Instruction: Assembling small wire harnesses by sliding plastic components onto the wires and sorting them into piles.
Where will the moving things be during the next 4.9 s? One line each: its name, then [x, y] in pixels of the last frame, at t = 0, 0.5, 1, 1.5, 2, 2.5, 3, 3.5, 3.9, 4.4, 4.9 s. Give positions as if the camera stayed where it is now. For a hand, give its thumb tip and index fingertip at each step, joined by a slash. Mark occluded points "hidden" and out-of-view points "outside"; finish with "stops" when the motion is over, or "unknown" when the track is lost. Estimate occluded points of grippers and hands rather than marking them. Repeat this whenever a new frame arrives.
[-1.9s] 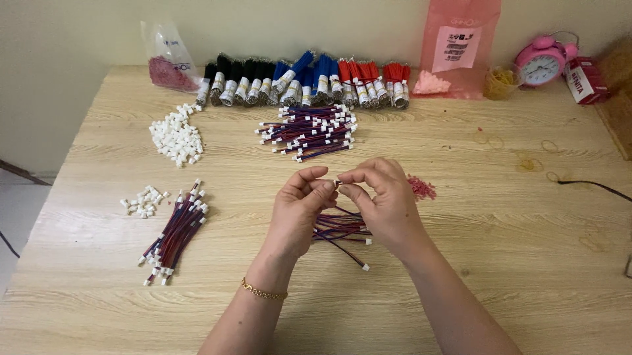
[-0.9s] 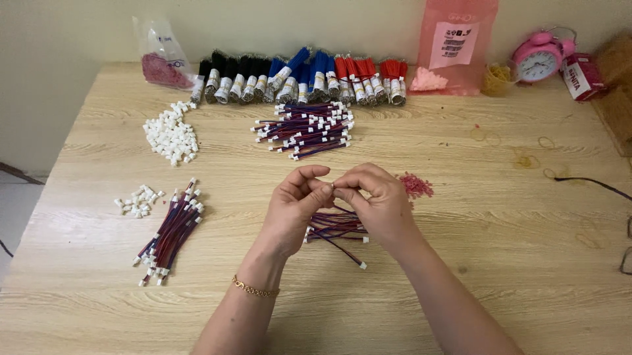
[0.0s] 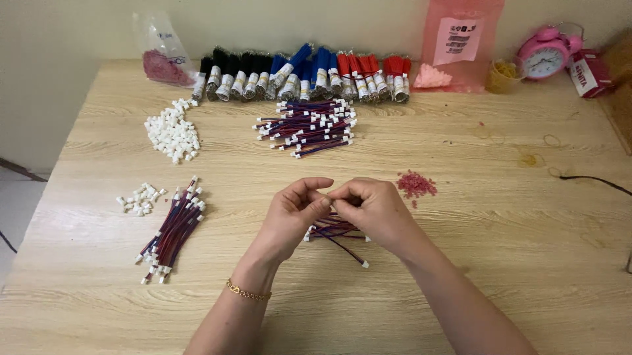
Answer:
red and blue wire harness with white connectors: [336, 199] [335, 201] [336, 220] [336, 220] [336, 220] hidden hidden hidden hidden hidden hidden
red and blue wire harness with white connectors: [322, 148] [320, 148] [324, 153] [325, 147] [328, 153] [352, 175] [349, 177] [345, 181] [344, 185] [344, 189] [347, 191]
left hand: [331, 201]/[330, 184] [294, 165]/[293, 155] [300, 160]/[297, 155] [298, 155]/[295, 149] [310, 165]/[307, 159] [324, 176]/[325, 169] [329, 179]/[328, 172] [328, 180]/[329, 172] [336, 188]/[331, 171] stops
right hand: [335, 204]/[330, 200] [329, 194]/[318, 191] [372, 225]/[360, 213] [413, 202]/[410, 197] [405, 189]/[407, 189] [353, 199]/[355, 190] [349, 193]/[347, 187] [350, 187]/[348, 179] [342, 186]/[338, 184] [339, 192]/[337, 188] [344, 193]/[342, 187]

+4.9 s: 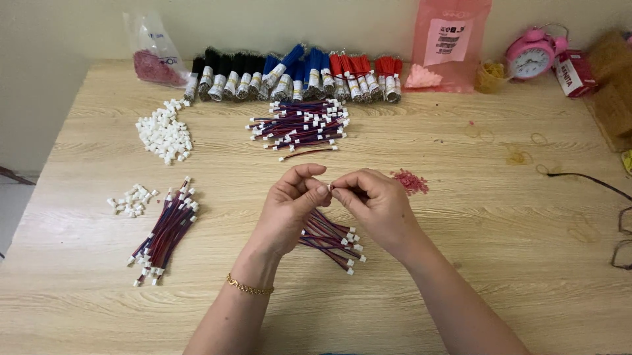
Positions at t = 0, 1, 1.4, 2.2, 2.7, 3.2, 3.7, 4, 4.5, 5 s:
red and blue wire harness with white connectors: [340, 189] [336, 197] [337, 197] [318, 200] [323, 214] stops
red and blue wire harness with white connectors: [308, 151] [308, 151] [308, 151] [308, 151] [308, 156] [316, 155] [344, 174] [335, 175] [344, 175] [354, 186]
left hand: [326, 187]/[322, 169] [323, 195]/[319, 171] [327, 196]/[323, 175] [308, 204]/[306, 176] [286, 160]/[282, 157] [286, 164]/[287, 159] [314, 170]/[315, 159] [317, 175]/[318, 169] [323, 176]/[321, 164] [328, 186]/[324, 168]
right hand: [336, 190]/[335, 185] [333, 198]/[326, 197] [332, 197]/[328, 201] [318, 206]/[311, 201] [420, 211]/[417, 205] [401, 211]/[404, 209] [374, 193]/[365, 187] [347, 183]/[340, 179] [343, 180]/[335, 174] [335, 189]/[334, 175]

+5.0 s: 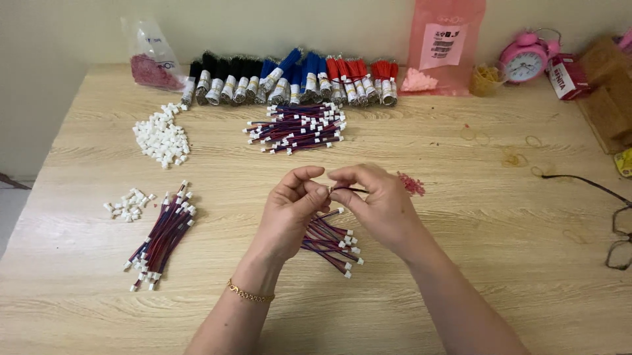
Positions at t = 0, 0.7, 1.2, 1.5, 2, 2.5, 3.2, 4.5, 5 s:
red and blue wire harness with white connectors: [351, 189] [340, 189] [336, 192] [337, 195] [324, 213] hidden hidden hidden hidden
red and blue wire harness with white connectors: hidden hidden hidden hidden hidden hidden [300, 143] [329, 169] [331, 173]
small bunch of red and blue wire harnesses: [327, 242] [327, 242] [327, 242] [327, 242] [327, 242] [316, 246] [322, 255] stops
left hand: [325, 189]/[321, 171] [323, 188]/[319, 168] [318, 186]/[311, 166] [324, 196]/[319, 172] [292, 187]/[294, 171] [278, 164]/[280, 151] [282, 152]/[285, 141] [309, 171]/[306, 163] [310, 174]/[308, 168]
right hand: [332, 192]/[330, 179] [332, 188]/[331, 184] [329, 191]/[320, 187] [333, 200]/[330, 192] [317, 215]/[312, 202] [313, 259]/[305, 241] [414, 221]/[405, 209] [416, 211]/[420, 210] [416, 207]/[419, 208]

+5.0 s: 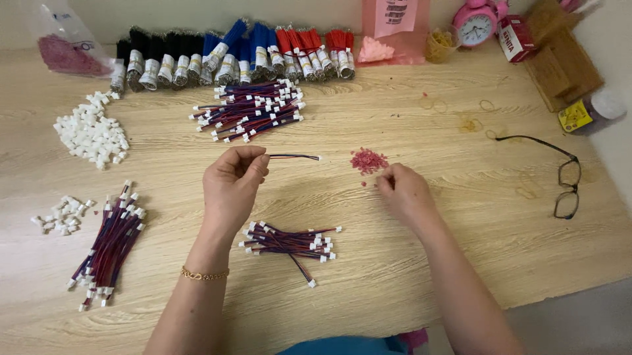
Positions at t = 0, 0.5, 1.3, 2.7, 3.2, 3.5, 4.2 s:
red and blue wire harness with white connectors: [288, 156] [292, 157] [283, 156] [288, 170] [293, 172] [294, 174] [289, 184]
left hand: [265, 159]/[262, 153] [268, 159]/[265, 152] [260, 161]/[263, 153] [274, 168]/[270, 151] [277, 171]/[275, 156] [275, 173]/[271, 156] [271, 188]/[270, 165]
right hand: [380, 181]/[383, 182] [372, 185]/[376, 186] [286, 173]/[280, 164] [281, 172]/[276, 168] [284, 173]/[279, 170] [282, 177]/[278, 171] [277, 188]/[269, 180]

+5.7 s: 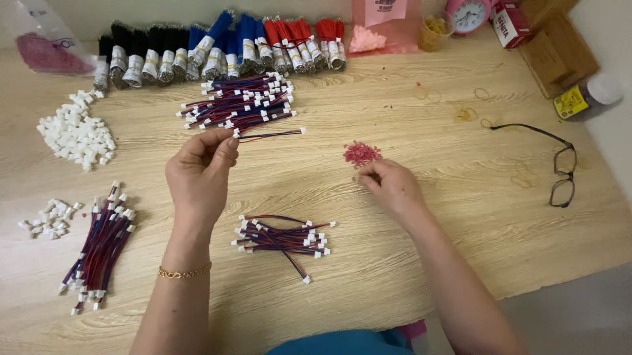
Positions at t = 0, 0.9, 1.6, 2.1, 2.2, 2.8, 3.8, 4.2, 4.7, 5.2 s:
red and blue wire harness with white connectors: [269, 134] [273, 160] [288, 164] [284, 165] [285, 166] [283, 166] [276, 201] [282, 215] stops
red and blue wire harness with white connectors: hidden hidden hidden hidden hidden hidden hidden hidden [248, 130] [283, 143]
left hand: [233, 139]/[230, 133] [250, 159]/[252, 152] [263, 168]/[258, 152] [263, 165]/[260, 147] [266, 167]/[262, 149] [265, 168]/[260, 149] [227, 171]/[229, 154] [242, 138]/[237, 132] [230, 138]/[229, 131] [246, 159]/[243, 153]
right hand: [359, 184]/[360, 179] [276, 179]/[271, 167] [265, 173]/[261, 167] [269, 169]/[269, 167] [273, 170]/[272, 168] [261, 170]/[257, 169] [263, 210]/[258, 209] [381, 183]/[374, 178] [367, 175]/[366, 173] [322, 167]/[315, 161]

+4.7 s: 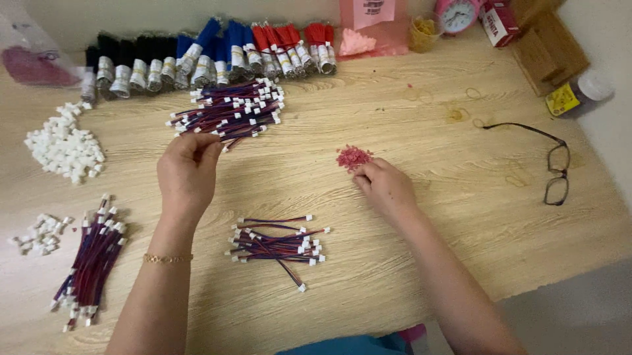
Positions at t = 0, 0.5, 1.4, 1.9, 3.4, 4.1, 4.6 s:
red and blue wire harness with white connectors: [237, 137] [272, 150] [270, 166] [271, 174] [265, 215] stops
red and blue wire harness with white connectors: hidden hidden hidden hidden hidden [226, 141] [219, 126]
left hand: [217, 147]/[216, 140] [234, 169]/[230, 163] [236, 175]/[230, 161] [244, 181]/[239, 168] [219, 153]/[214, 143] [206, 158]/[198, 152] [194, 151]/[189, 141]
right hand: [358, 179]/[357, 177] [310, 176]/[303, 169] [244, 180]/[241, 176] [242, 190]/[237, 183] [269, 207]/[255, 201] [371, 179]/[364, 176] [349, 184]/[352, 181]

